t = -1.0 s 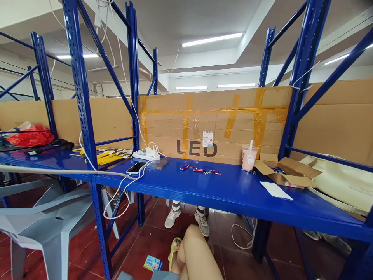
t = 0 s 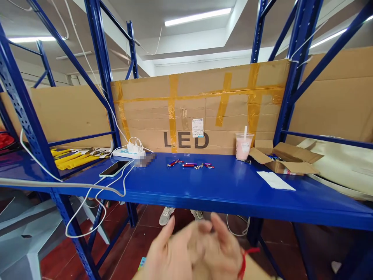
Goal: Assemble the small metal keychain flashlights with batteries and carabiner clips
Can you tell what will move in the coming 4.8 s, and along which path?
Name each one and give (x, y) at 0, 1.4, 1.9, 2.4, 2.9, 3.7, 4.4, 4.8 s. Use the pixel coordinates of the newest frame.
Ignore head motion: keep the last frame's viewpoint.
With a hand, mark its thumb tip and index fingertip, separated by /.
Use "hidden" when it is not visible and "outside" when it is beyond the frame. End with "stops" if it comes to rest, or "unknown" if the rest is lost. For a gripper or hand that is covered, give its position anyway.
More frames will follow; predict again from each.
left hand: (174, 215)/(195, 219) (184, 160)/(183, 151) (252, 209)/(267, 191) (207, 173)/(214, 160) (178, 164)/(180, 164) (189, 164)/(192, 159) (189, 165)/(192, 162) (192, 163)/(190, 165)
right hand: (193, 211)/(166, 246) (199, 161)/(196, 162) (187, 162)/(189, 162) (203, 162)/(204, 163) (199, 165)/(197, 165) (195, 167)/(194, 159) (194, 165)/(190, 160) (195, 162)/(192, 164)

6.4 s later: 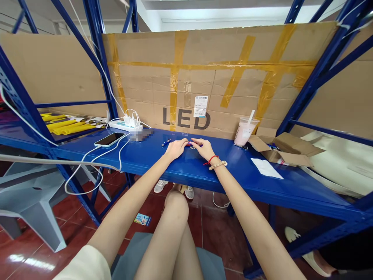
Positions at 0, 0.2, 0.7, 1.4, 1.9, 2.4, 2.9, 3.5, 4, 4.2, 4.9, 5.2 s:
left hand: (188, 142)/(188, 143) (187, 142)/(188, 143) (187, 142)/(187, 143) (187, 145)/(186, 147) (186, 145)/(186, 148) (186, 146)/(185, 148) (189, 145)/(187, 147) (190, 147)/(189, 146) stops
right hand: (192, 143)/(190, 139) (191, 144)/(189, 143) (191, 140)/(188, 141) (189, 147)/(189, 142) (187, 151)/(186, 150) (187, 150)/(188, 154) (193, 143)/(190, 143) (193, 142)/(190, 143) (200, 139)/(199, 138) (206, 140)/(205, 140) (196, 140)/(195, 145) (191, 144)/(192, 148)

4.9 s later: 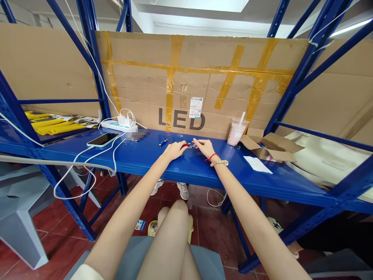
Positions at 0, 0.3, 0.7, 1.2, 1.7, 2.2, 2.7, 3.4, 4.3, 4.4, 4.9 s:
left hand: (188, 146)/(186, 145) (188, 147)/(187, 145) (187, 147)/(187, 144) (187, 146)/(185, 145) (184, 148)/(186, 148) (182, 146)/(185, 147) (181, 148)/(186, 149) (178, 140)/(176, 131) (182, 141)/(185, 125) (183, 141)/(188, 126) (185, 141)/(192, 126)
right hand: (193, 139)/(192, 144) (189, 142)/(189, 147) (189, 144)/(189, 146) (193, 143)/(192, 145) (193, 147)/(193, 148) (194, 147)/(193, 148) (195, 147)/(192, 147) (204, 142)/(201, 137) (201, 143)/(203, 138) (201, 142)/(202, 138) (200, 141)/(200, 141)

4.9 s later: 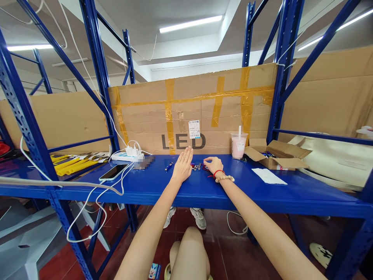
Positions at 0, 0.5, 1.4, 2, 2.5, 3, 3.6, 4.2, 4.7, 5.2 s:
left hand: (189, 164)/(193, 149) (186, 162)/(185, 147) (178, 166)/(172, 164) (173, 167)/(170, 166) (178, 163)/(180, 159) (186, 166)/(191, 161) (189, 163)/(191, 160) (189, 162)/(188, 164) (188, 163)/(188, 165) (189, 165)/(189, 167)
right hand: (205, 161)/(204, 160) (203, 159)/(202, 159) (201, 163)/(199, 163) (200, 163)/(198, 164) (198, 164)/(196, 164) (191, 171)/(191, 165) (190, 165)/(190, 165) (192, 163)/(191, 161) (192, 166)/(191, 164) (192, 169)/(193, 172)

